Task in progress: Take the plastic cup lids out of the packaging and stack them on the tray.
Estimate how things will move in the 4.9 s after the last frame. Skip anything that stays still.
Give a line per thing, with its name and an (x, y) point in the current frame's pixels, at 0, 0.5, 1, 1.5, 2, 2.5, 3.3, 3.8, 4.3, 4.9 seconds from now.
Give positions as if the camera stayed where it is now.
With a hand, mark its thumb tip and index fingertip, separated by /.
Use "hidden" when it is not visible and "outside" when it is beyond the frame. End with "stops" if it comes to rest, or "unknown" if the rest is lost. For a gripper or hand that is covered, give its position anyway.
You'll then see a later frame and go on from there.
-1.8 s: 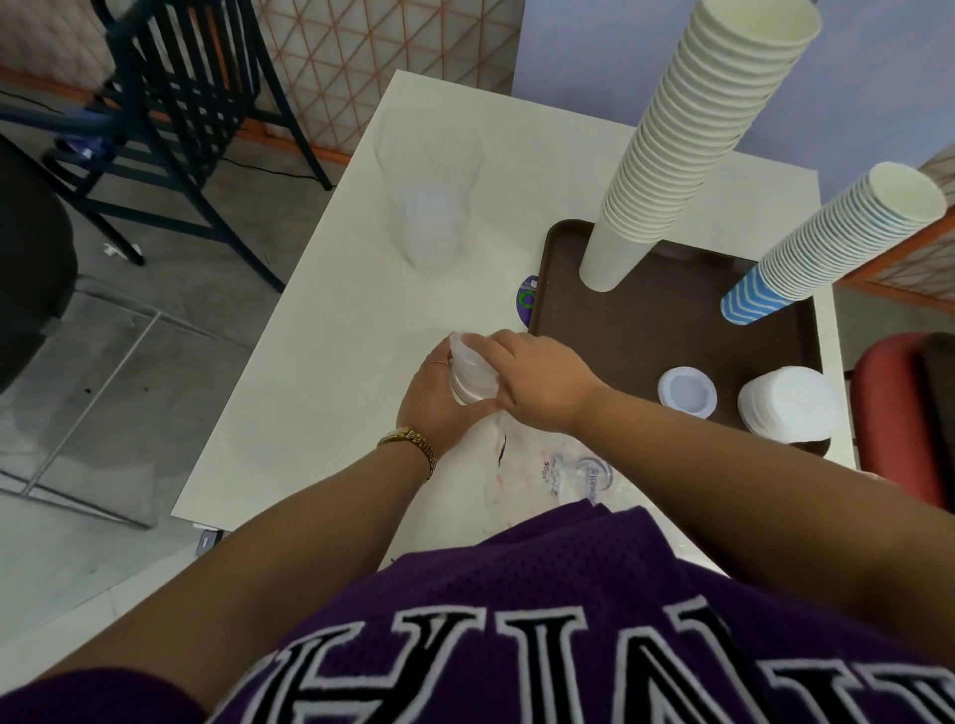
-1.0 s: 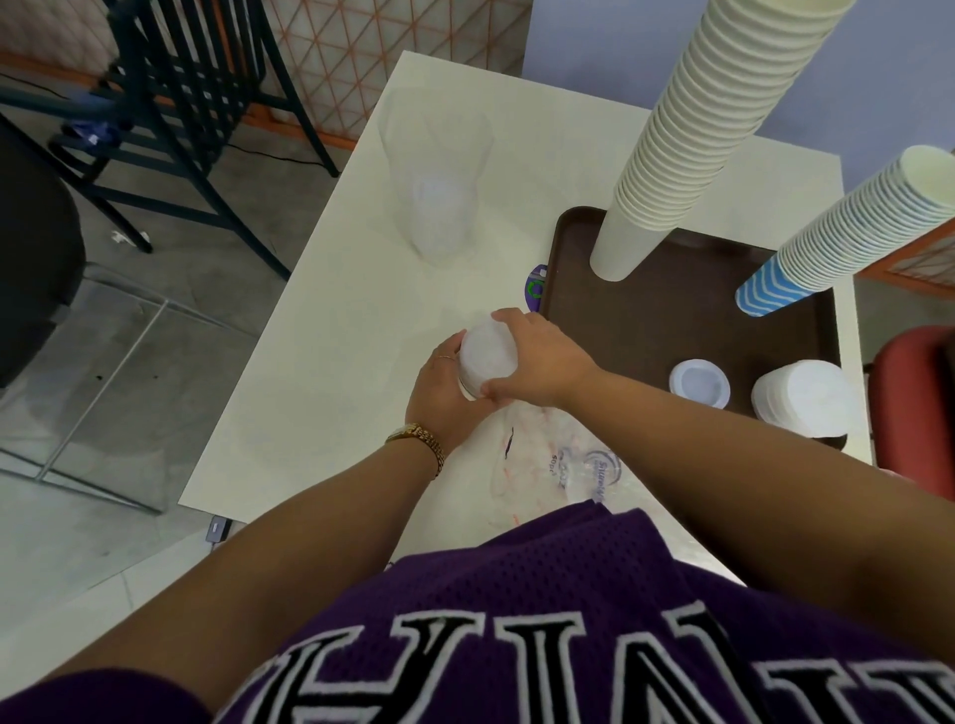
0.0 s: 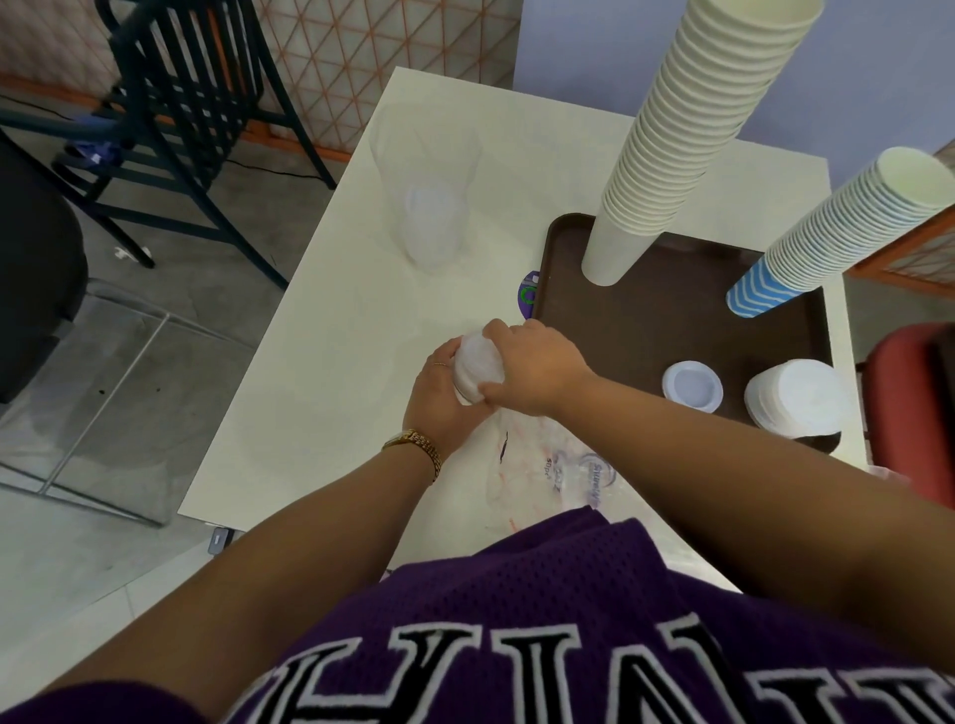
bunch of white plastic lids: (479, 364) (586, 334) (821, 377) (821, 393) (803, 392) (816, 394) (816, 394) (816, 394) (816, 394) hidden
bunch of white plastic lids: hidden (490, 359) (490, 359) (490, 359) (490, 359) (490, 359) (482, 365) (479, 357) (496, 332) (748, 344)
left hand: (508, 393)/(472, 340) (506, 398)/(452, 340) (506, 395)/(433, 344) (505, 398)/(427, 353) (511, 406)/(437, 353) (502, 406)/(436, 347) (496, 400)/(455, 345) (496, 392)/(455, 343) (494, 399)/(453, 344) (492, 397)/(442, 345)
right hand: (480, 380)/(489, 331) (594, 335)/(605, 298) (854, 364)/(853, 356) (798, 379)/(838, 337) (758, 405)/(799, 336) (579, 388)/(571, 351) (495, 399)/(482, 345) (493, 363)/(489, 334) (512, 338)/(517, 327) (765, 320)/(776, 311)

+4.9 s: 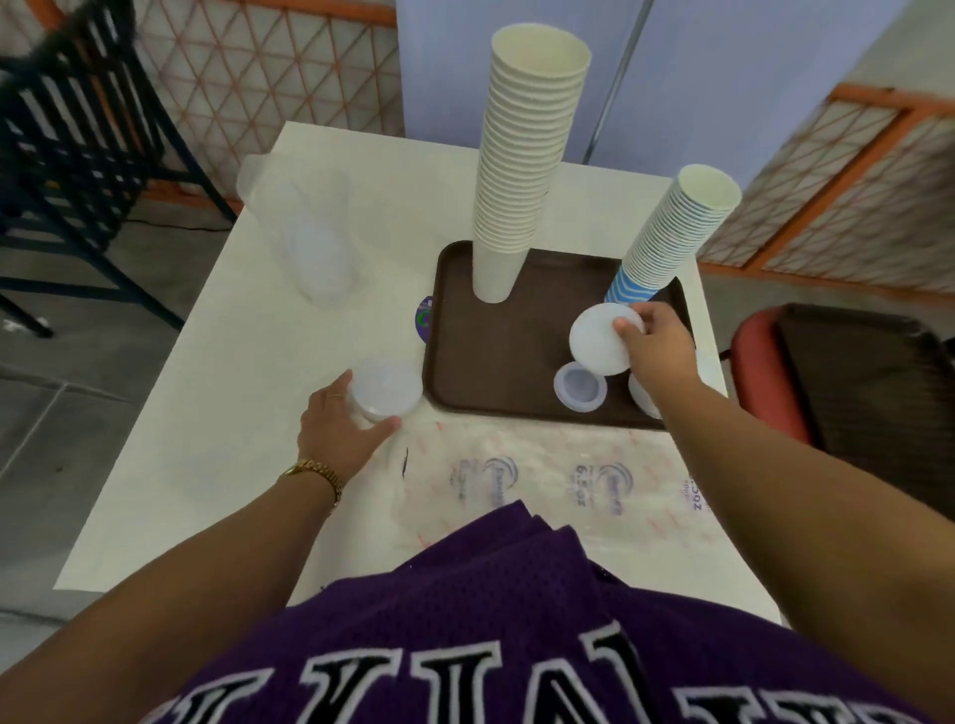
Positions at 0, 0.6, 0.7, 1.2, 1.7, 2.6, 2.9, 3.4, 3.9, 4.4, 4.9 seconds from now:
bunch of white plastic lids: (604, 337) (687, 375) (681, 367) stops
left hand: (396, 418)/(344, 374) (405, 417)/(344, 377) (405, 416)/(344, 377) (408, 415)/(345, 378) (406, 416)/(345, 377) (401, 423)/(350, 386) (392, 420)/(357, 379) (376, 415)/(349, 375) (376, 413)/(350, 371) (376, 408)/(348, 371) (375, 405)/(348, 369)
right hand: (620, 316)/(631, 308) (706, 344)/(718, 343) (700, 338)/(722, 334) (662, 386)/(669, 336) (636, 383)/(651, 337) (495, 373)/(496, 350) (406, 407)/(400, 362) (382, 416)/(377, 363) (378, 410)/(381, 366) (376, 406)/(379, 363) (394, 374)/(381, 341)

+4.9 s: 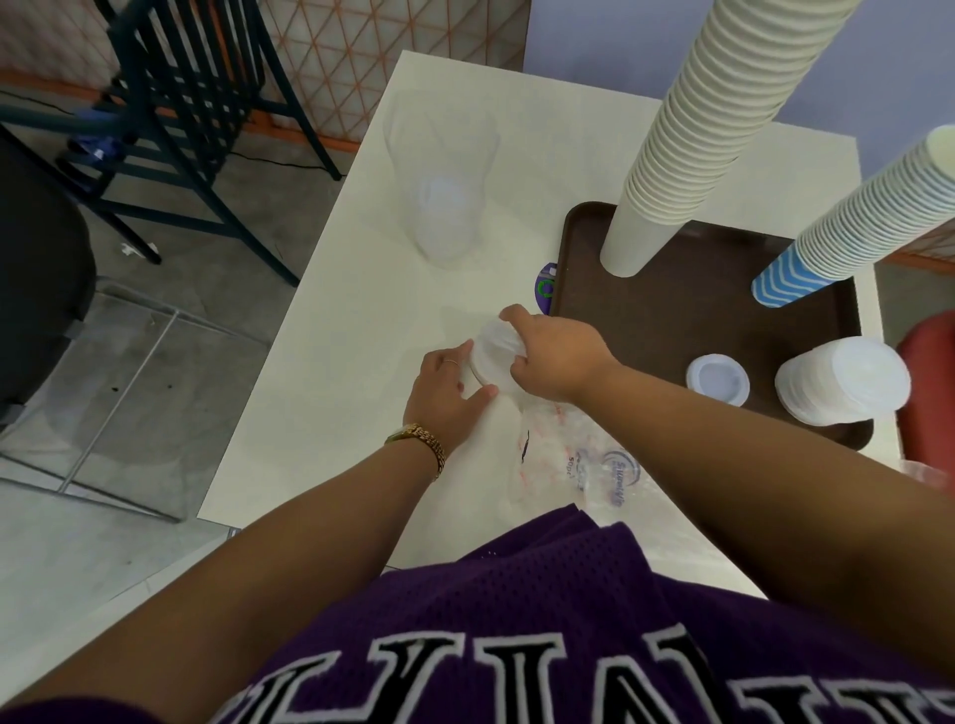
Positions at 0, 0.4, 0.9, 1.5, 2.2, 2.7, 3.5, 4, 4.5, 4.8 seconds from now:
bunch of white plastic lids: (500, 348) (569, 316) (846, 318) (877, 373) (879, 374) (879, 374) (879, 374) (879, 374) (879, 374) hidden
translucent plastic lid: hidden (504, 356) (504, 356) (504, 356) (504, 356) (504, 356) (496, 353) (609, 325) (884, 328) (903, 358)
left hand: (493, 380)/(465, 337) (487, 383)/(461, 338) (474, 395)/(456, 344) (480, 400)/(452, 352) (483, 401)/(460, 351) (491, 391)/(459, 350) (484, 398)/(457, 351) (486, 399)/(458, 351) (492, 401)/(455, 352) (499, 403)/(457, 354)
right hand: (520, 351)/(507, 313) (580, 317)/(582, 286) (878, 309)/(887, 285) (901, 342)/(921, 323) (825, 411)/(836, 320) (617, 370)/(613, 336) (511, 360)/(515, 361) (628, 310)/(626, 284) (912, 292)/(917, 292) (920, 320)/(915, 322)

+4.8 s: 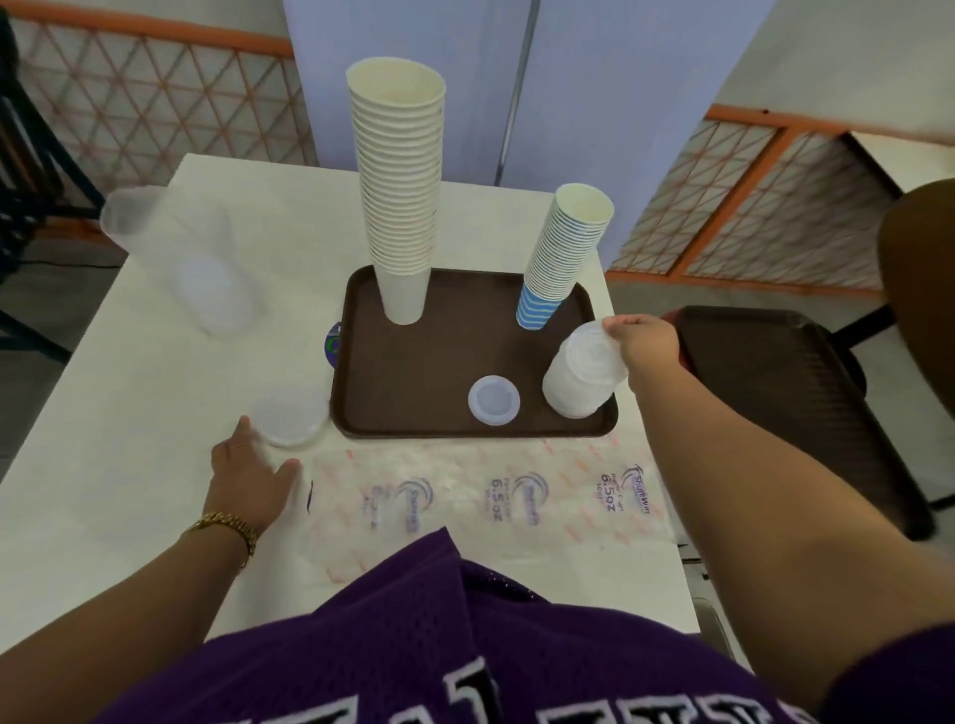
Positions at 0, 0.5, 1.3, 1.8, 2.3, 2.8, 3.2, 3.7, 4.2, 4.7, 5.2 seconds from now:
translucent plastic lid: (288, 413) (288, 413) (288, 413) (280, 418) (267, 412) (286, 379) (406, 339) (606, 334) (590, 357) stops
left hand: (292, 461)/(243, 422) (297, 465)/(244, 427) (283, 465)/(241, 424) (251, 474)/(224, 431) (248, 474)/(225, 430) (258, 467)/(236, 421) (269, 466)/(244, 422) (275, 469)/(264, 432) (280, 469)/(270, 436) (288, 462)/(244, 424) (274, 471)/(242, 433)
right hand: (604, 321)/(603, 323) (600, 322)/(604, 332) (418, 354)/(424, 341) (284, 459)/(259, 382) (261, 437)/(251, 378) (300, 385)/(306, 375) (433, 333)/(430, 307) (636, 324)/(624, 301) (595, 336)/(602, 326) (546, 316)/(558, 300) (301, 438)/(297, 411)

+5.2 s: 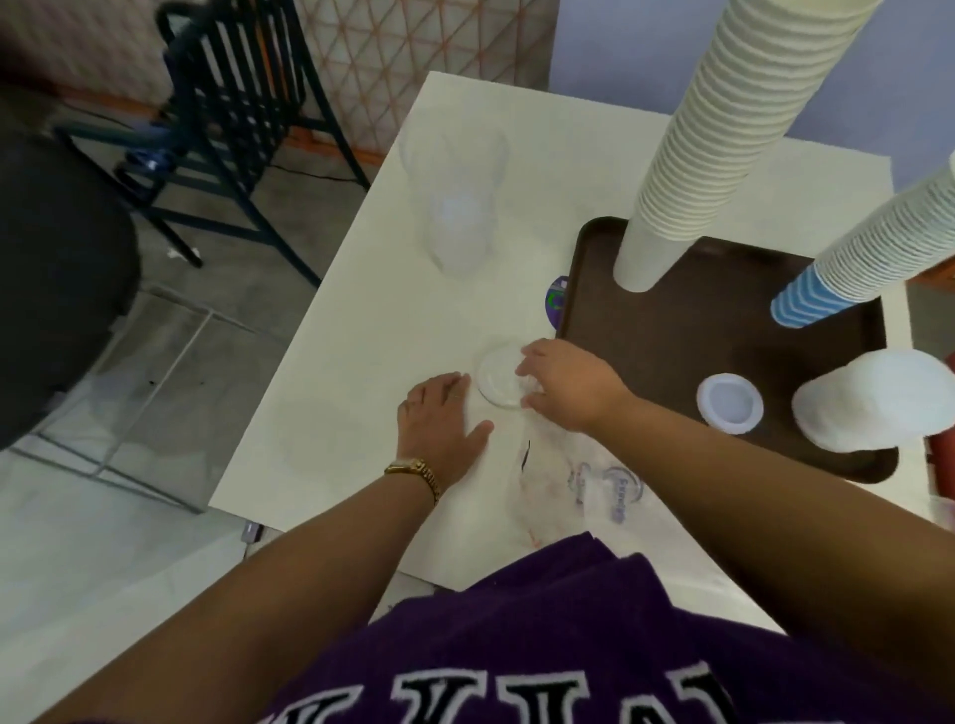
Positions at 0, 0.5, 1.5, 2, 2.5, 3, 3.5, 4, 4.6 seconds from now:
translucent plastic lid: (507, 375) (498, 364) (866, 350) (924, 372) (904, 385) stops
clear plastic bag of lids: (457, 205) (457, 205) (457, 205) (457, 205) (457, 205) (457, 205) (457, 205) (462, 190) (440, 269)
left hand: (487, 418)/(460, 373) (473, 419)/(457, 372) (701, 416)/(701, 358) (894, 409)/(881, 364) (878, 413)/(859, 361) (745, 359)/(737, 334) (494, 228)/(441, 189) (432, 150)/(426, 130) (388, 194)/(398, 178)
right hand: (521, 395)/(516, 365) (505, 377)/(500, 354) (914, 340)/(922, 325) outside (947, 379)/outside (876, 322)/(873, 329) (555, 243)/(556, 226) (479, 164)/(479, 163) (470, 214)/(462, 210)

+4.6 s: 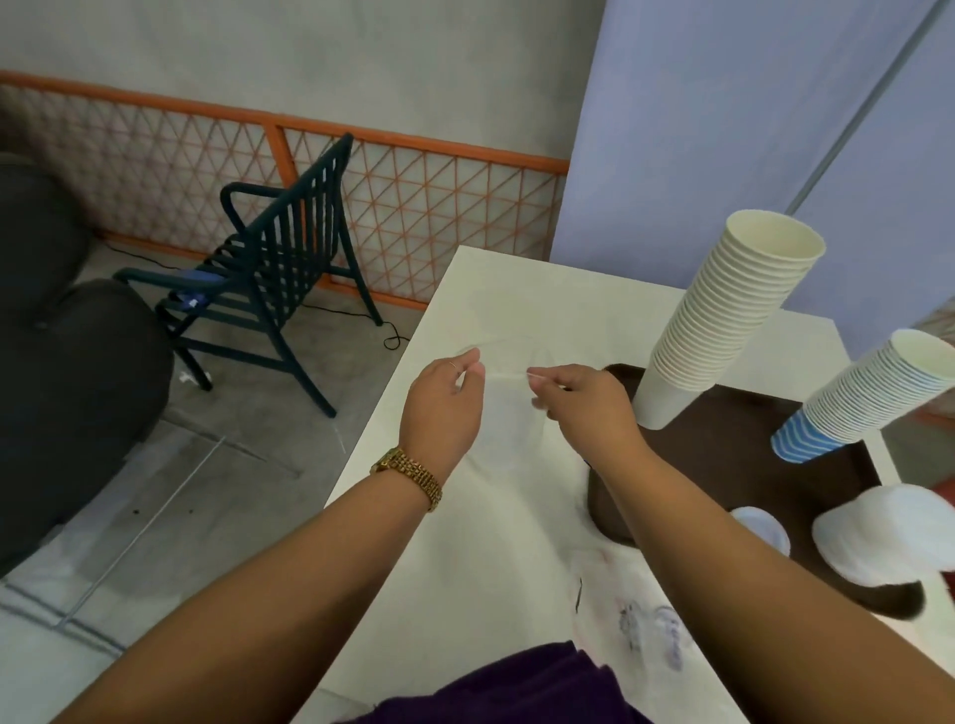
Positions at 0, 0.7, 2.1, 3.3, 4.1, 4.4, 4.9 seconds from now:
clear plastic bag of lids: (503, 415) (502, 591) (495, 573) (605, 536) (553, 560) (517, 500) (512, 503)
left hand: (473, 358)/(475, 344) (465, 555)/(461, 520) (509, 644)/(498, 583) (488, 499)/(504, 516) (560, 562)/(565, 545) (515, 520)/(543, 504) (482, 497)/(536, 492)
right hand: (538, 375)/(527, 370) (543, 567)/(524, 553) (486, 592)/(491, 591) (678, 609)/(577, 514) (620, 555)/(567, 526) (591, 571)/(578, 548) (565, 577)/(561, 565)

